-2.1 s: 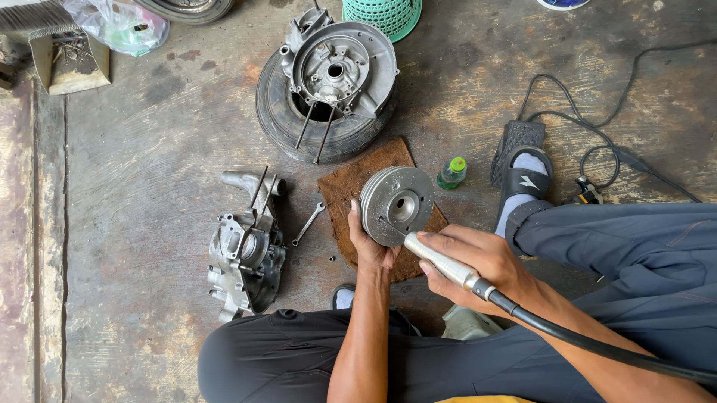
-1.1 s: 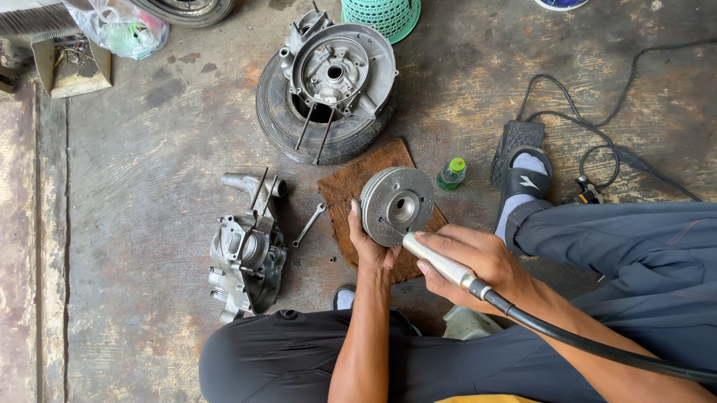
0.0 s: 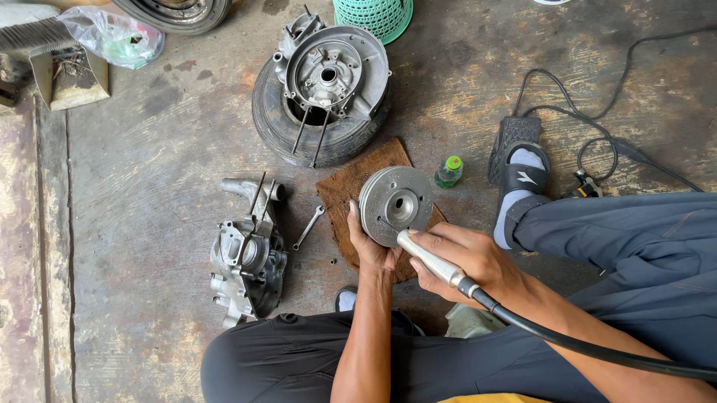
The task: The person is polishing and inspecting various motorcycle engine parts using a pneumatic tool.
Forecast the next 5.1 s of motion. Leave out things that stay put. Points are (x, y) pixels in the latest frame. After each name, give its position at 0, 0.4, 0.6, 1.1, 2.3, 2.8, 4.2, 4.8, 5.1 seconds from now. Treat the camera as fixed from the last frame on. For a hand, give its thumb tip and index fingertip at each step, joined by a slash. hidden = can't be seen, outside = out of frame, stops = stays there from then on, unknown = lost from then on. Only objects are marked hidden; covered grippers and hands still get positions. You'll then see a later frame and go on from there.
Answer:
silver rotary grinder with black flexible shaft: (432, 260) (431, 259) (431, 259) (434, 259) (434, 256) (438, 255) (484, 244) (493, 241) (491, 246)
right hand: (417, 262)/(405, 238) (417, 263)/(404, 239) (415, 262)/(404, 238) (418, 261)/(407, 237) (421, 260)/(408, 236) (424, 258)/(411, 236) (469, 246)/(454, 216) (474, 241)/(468, 215) (472, 246)/(467, 220)

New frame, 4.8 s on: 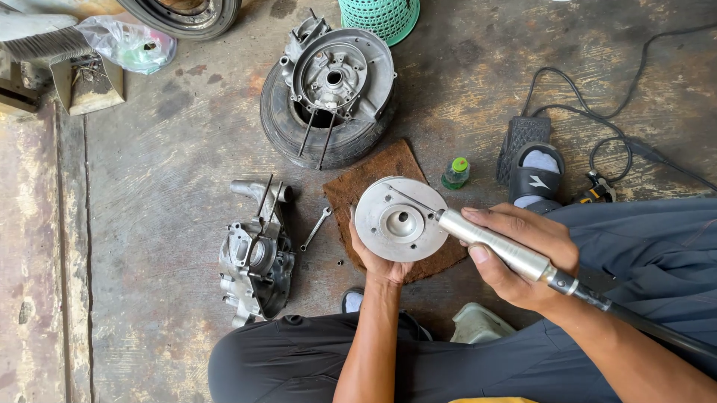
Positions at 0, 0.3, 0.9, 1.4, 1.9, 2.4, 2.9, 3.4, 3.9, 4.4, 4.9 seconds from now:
finned aluminum cylinder head: (401, 219) (400, 222) (409, 208) (422, 214) (438, 240) (445, 232) (450, 233) (426, 236) (399, 224) stops
silver rotary grinder with black flexible shaft: (495, 245) (493, 250) (475, 207) (457, 214) (468, 178) (482, 168) (489, 169) (496, 190) (478, 288) (459, 275) (451, 270)
left hand: (346, 216)/(383, 204) (347, 218)/(384, 205) (365, 213)/(394, 199) (386, 215)/(421, 205) (395, 224)/(429, 218) (387, 219)/(432, 220) (383, 220)/(446, 219) (372, 236)/(424, 213) (350, 226)/(390, 204) stops
right hand: (476, 245)/(470, 218) (474, 250)/(468, 224) (459, 213)/(454, 175) (446, 216)/(448, 180) (450, 176)/(449, 151) (469, 160)/(461, 147) (473, 163)/(465, 150) (474, 183)/(472, 157) (456, 295)/(448, 255) (441, 284)/(434, 247) (435, 272)/(424, 249)

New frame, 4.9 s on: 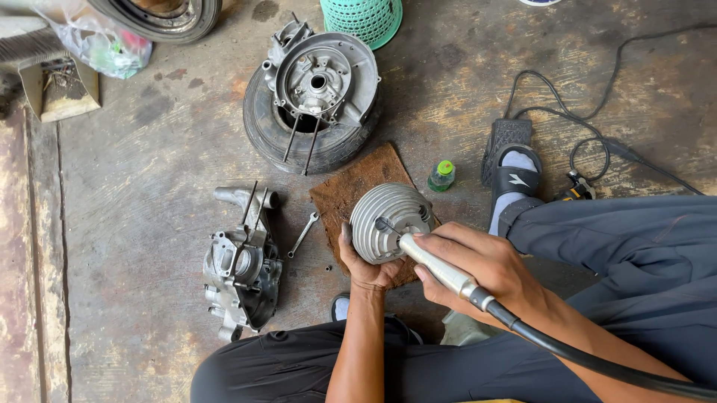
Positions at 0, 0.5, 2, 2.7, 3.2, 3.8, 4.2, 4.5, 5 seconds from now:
silver rotary grinder with black flexible shaft: (439, 265) (427, 268) (417, 271) (416, 266) (421, 263) (426, 263) (424, 268) (419, 271) (415, 275)
right hand: (423, 267)/(413, 245) (408, 272)/(406, 251) (402, 275)/(400, 243) (402, 276)/(401, 241) (407, 266)/(403, 242) (411, 262)/(406, 242) (410, 270)/(404, 248) (405, 277)/(402, 246) (402, 275)/(398, 246)

